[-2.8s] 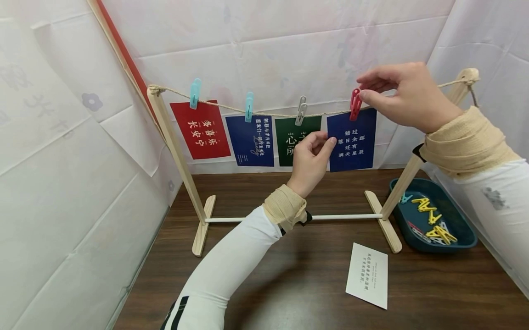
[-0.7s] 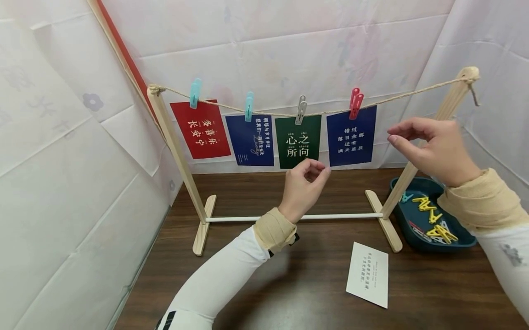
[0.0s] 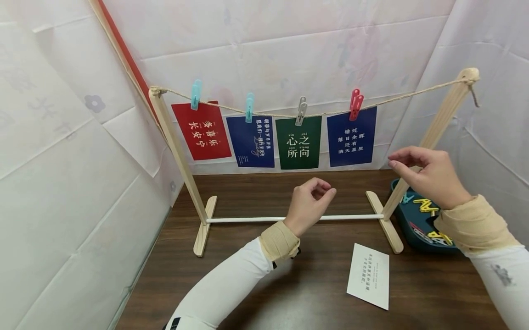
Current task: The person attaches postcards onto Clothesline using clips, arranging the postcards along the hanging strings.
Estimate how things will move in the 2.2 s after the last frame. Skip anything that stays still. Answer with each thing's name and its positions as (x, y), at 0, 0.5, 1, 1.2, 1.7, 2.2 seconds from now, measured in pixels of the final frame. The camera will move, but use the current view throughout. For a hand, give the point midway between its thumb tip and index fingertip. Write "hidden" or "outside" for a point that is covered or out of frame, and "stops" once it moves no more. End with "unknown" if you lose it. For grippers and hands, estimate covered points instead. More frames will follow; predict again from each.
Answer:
left hand: (327, 190) (328, 203) (330, 213) (332, 219) (338, 234) (343, 247)
right hand: (385, 162) (387, 175) (391, 187) (394, 192) (403, 197) (411, 202)

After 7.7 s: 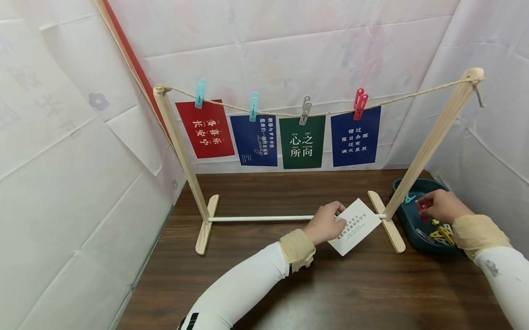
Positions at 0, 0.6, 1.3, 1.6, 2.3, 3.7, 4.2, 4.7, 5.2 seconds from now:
white postcard with dark text: (354, 226) (356, 219) (358, 214) (357, 210) (360, 202) (376, 181) (381, 169) (385, 160) (389, 151)
red plastic clip: (424, 211) (426, 207) (431, 199) (428, 197) (430, 186) (434, 171) (437, 164) (437, 158) (435, 151)
left hand: (338, 218) (341, 213) (343, 209) (342, 207) (343, 201) (357, 182) (361, 170) (365, 160) (369, 152)
right hand: (417, 211) (420, 212) (420, 205) (418, 202) (420, 192) (427, 176) (430, 169) (433, 162) (433, 155)

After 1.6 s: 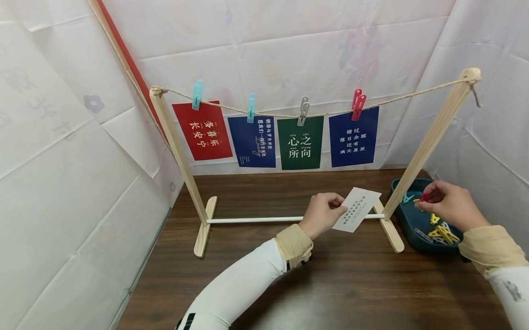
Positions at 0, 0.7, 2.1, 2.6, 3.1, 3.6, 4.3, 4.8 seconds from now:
white postcard with dark text: (356, 210) (359, 203) (374, 181) (379, 170) (384, 160) (387, 151) (390, 146) (393, 142)
red plastic clip: (426, 197) (428, 186) (432, 171) (435, 164) (435, 158) (433, 151) (441, 127) (448, 110)
left hand: (341, 207) (342, 202) (355, 182) (360, 170) (364, 161) (367, 152) (369, 147) (372, 144)
right hand: (416, 202) (418, 191) (425, 176) (428, 168) (431, 162) (431, 154) (440, 127) (446, 108)

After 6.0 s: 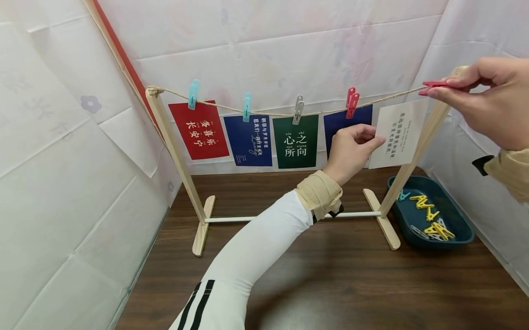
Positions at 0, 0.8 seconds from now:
red plastic clip: (435, 88) (419, 82)
right hand: (439, 83) (422, 71)

